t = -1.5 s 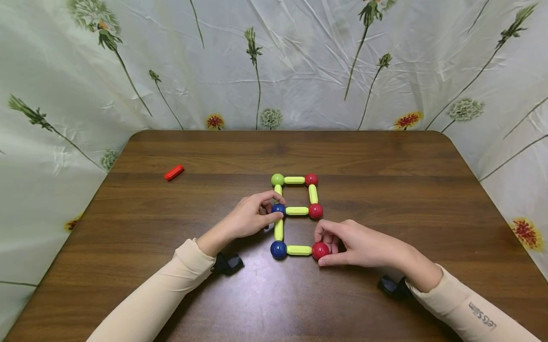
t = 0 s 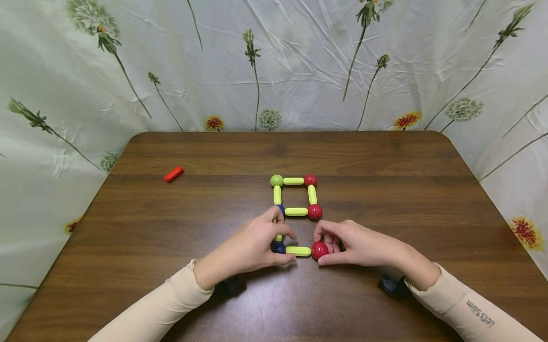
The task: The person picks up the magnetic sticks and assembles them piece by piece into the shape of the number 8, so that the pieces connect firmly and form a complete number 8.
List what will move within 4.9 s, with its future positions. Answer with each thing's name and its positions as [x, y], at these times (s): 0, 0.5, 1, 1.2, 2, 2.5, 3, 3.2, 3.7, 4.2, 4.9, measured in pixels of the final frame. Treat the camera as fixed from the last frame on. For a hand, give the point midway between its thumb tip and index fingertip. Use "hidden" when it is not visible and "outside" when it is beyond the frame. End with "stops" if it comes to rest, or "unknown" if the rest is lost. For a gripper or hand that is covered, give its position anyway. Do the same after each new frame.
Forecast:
left hand: [293, 252] [292, 258] [291, 257] [291, 257] [291, 256] [288, 256] [286, 254] [283, 248] [264, 222] [222, 178] [168, 158]
right hand: [316, 256] [316, 257] [315, 256] [316, 255] [324, 200] [316, 180] [311, 182] stops

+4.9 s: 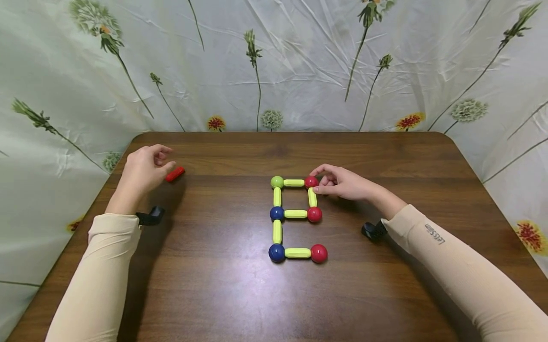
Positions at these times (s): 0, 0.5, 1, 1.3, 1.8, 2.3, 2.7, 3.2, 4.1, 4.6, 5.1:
red magnetic stick: [175, 174] [176, 174] [176, 174] [177, 174] [184, 174] [210, 177] [241, 190] [271, 210] [302, 231] [308, 233] [312, 234]
left hand: [169, 158] [173, 167] [174, 171] [174, 172] [181, 173] [208, 176] [238, 191] [268, 211] [301, 230] [308, 234] [311, 237]

